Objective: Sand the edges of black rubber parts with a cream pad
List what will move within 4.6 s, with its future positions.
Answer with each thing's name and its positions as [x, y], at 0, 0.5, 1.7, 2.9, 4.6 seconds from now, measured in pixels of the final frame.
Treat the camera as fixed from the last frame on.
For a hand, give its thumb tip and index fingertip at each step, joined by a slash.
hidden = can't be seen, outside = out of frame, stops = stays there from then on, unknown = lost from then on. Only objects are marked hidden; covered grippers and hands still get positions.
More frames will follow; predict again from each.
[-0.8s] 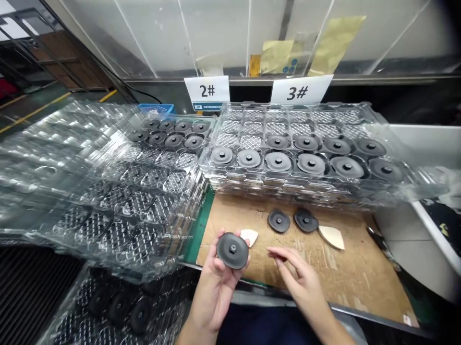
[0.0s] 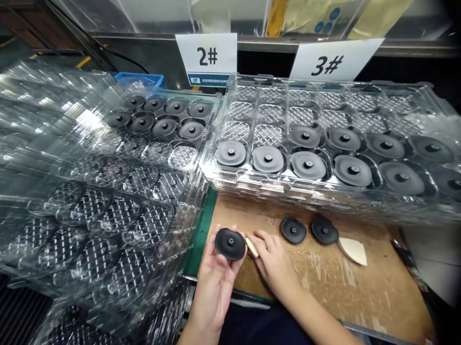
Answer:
black rubber disc: [230, 243] [238, 254] [240, 270] [306, 336] hidden
cream sanding pad: [251, 247] [269, 246] [278, 281] [334, 343] hidden
left hand: [220, 252]/[218, 227] [230, 268]/[227, 235] [229, 277]/[232, 247] outside/[280, 279] unknown
right hand: [255, 251]/[248, 236] [271, 258]/[258, 245] [286, 273]/[276, 266] outside outside

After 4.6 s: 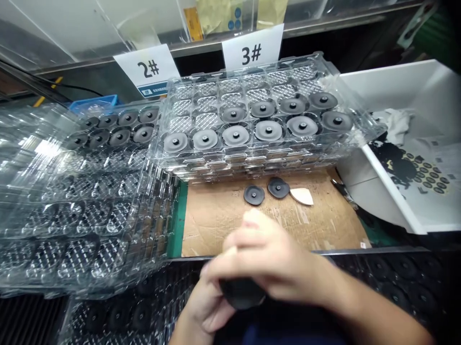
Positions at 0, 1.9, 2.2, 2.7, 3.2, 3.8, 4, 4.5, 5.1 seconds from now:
black rubber disc: hidden [213, 233] [223, 238] [222, 238] [209, 229] [206, 241] [207, 229] [212, 256] [233, 247]
cream sanding pad: hidden hidden [242, 231] [242, 237] [244, 229] [205, 250] [208, 246] [217, 232] [268, 233]
right hand: [235, 260]/[216, 263] [220, 256]/[200, 240] [256, 249]/[238, 236] [249, 250]/[232, 244] [245, 229]/[239, 224] [203, 252]/[188, 249] [204, 255]/[187, 241] [237, 234]/[213, 235] [268, 230]/[260, 221]

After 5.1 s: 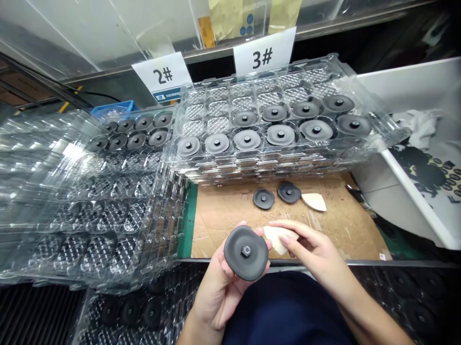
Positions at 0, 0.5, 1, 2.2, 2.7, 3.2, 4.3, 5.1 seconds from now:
black rubber disc: [246, 252] [257, 248] [246, 243] [242, 260] [237, 277] [239, 276] [252, 276] [231, 260]
cream sanding pad: [279, 239] [300, 254] [265, 262] hidden [263, 224] [267, 231] [280, 228] [261, 228]
left hand: [231, 260]/[242, 226] [253, 259]/[251, 226] [254, 263]/[235, 219] [240, 270]/[236, 229] [233, 286]/[240, 243] [215, 282]/[245, 242] [228, 284]/[257, 240] unknown
right hand: [280, 236]/[270, 226] [299, 254]/[285, 236] [278, 268]/[258, 257] [264, 257]/[243, 246] [272, 223]/[258, 214] [270, 229]/[259, 220] [285, 230]/[274, 218] [239, 266]/[219, 271]

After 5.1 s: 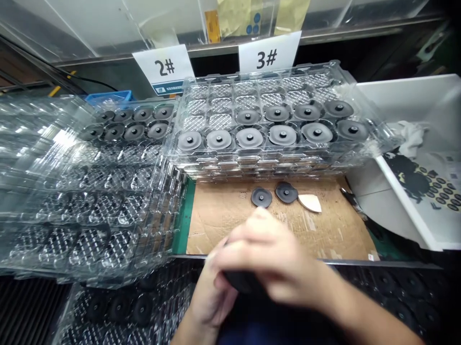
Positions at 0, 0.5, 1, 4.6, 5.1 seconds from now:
black rubber disc: [234, 256] [225, 248] [213, 242] [220, 118] [220, 118]
cream sanding pad: [264, 226] [256, 226] hidden [241, 221] [241, 221]
right hand: [243, 260]/[221, 265] [251, 229]/[243, 221] [213, 260]/[194, 247] unknown

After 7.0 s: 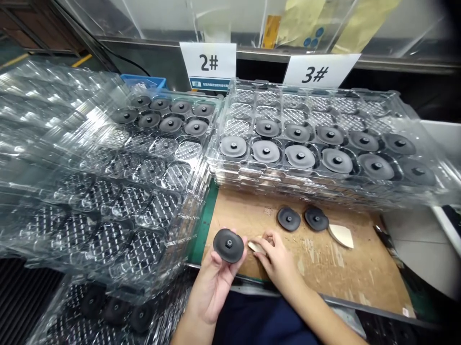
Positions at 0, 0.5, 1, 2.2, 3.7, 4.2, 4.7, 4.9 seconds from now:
cream sanding pad: [256, 247] [258, 245] [253, 244] [337, 238] hidden [359, 275] [304, 262] [292, 257]
black rubber disc: [228, 245] [229, 243] [242, 257] [283, 294] hidden [290, 306] [268, 279] [262, 271]
left hand: [214, 248]/[221, 228] [221, 250]/[225, 228] [264, 268]/[256, 237] [356, 326]/[326, 260] unknown
right hand: [258, 249]/[253, 240] [259, 246]/[253, 240] [283, 281]/[263, 262] [381, 266]/[357, 249] outside/[317, 344] [419, 335]/[405, 327] [343, 288]/[317, 280] [303, 257]/[292, 251]

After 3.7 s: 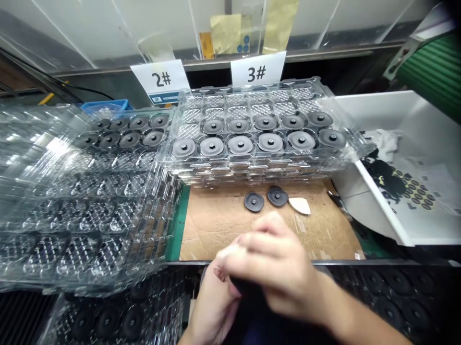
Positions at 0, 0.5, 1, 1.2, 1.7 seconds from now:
cream sanding pad: hidden [262, 224] [238, 228] [251, 232] [224, 269]
black rubber disc: hidden [257, 274] [234, 256] [228, 251] [222, 247]
right hand: [237, 278]/[218, 276] [272, 246]/[253, 241] [250, 235]/[235, 236] [253, 228]/[247, 226] [231, 270]/[211, 265]

